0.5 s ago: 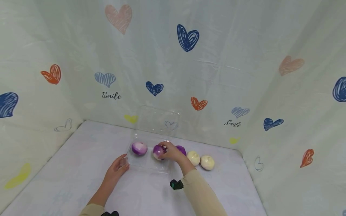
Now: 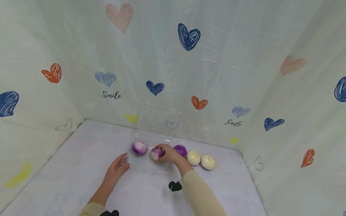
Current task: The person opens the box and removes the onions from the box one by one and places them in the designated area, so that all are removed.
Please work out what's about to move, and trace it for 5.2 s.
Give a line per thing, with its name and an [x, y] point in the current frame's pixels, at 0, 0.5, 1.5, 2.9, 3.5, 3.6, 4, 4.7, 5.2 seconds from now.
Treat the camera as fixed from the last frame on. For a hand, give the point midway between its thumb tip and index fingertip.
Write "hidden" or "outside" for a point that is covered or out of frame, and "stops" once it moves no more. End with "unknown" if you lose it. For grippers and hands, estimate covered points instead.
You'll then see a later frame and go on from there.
purple and cream onion: [158, 154] [159, 155] [161, 155] [189, 156] [201, 161] [203, 161] [208, 164] [219, 168] [226, 169]
right hand: [153, 156] [154, 157] [156, 157] [187, 155] [200, 157] [201, 158] [206, 160] [217, 165] [223, 169]

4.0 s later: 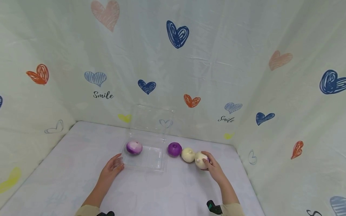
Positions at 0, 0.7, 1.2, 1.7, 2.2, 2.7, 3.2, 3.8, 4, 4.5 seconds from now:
purple and cream onion: [203, 161] [214, 164] [220, 164] [220, 163] [220, 162] [218, 160] stops
right hand: [200, 157] [211, 161] [218, 165] stops

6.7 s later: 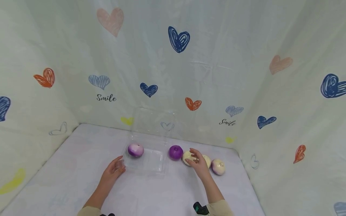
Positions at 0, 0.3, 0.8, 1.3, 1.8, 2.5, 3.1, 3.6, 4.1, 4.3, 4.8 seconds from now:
right hand: [186, 156] [177, 158] [165, 157] [154, 154] [145, 151] [134, 152] [129, 152] [128, 151] [129, 153] [129, 155] [132, 154]

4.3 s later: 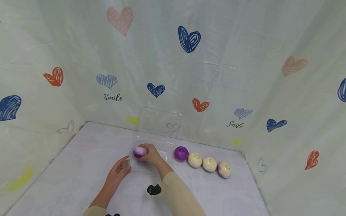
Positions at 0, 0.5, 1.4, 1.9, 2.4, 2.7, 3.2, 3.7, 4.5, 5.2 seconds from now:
purple onion with a pale patch: [141, 153] [143, 153] [155, 150] [170, 151] [183, 154] [193, 157] [202, 162] [213, 167] [227, 174] [240, 178]
right hand: [135, 155] [138, 155] [152, 150] [169, 151] [184, 156] [193, 158] [204, 162] [216, 167] [232, 173] [246, 178]

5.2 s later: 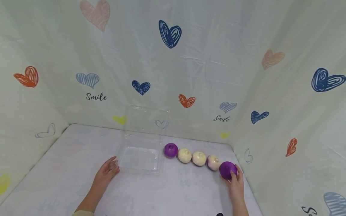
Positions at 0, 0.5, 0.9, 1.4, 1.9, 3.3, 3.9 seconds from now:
purple onion with a pale patch: [228, 170] [232, 169] [233, 169] [233, 167] [230, 166] [227, 165] [226, 163]

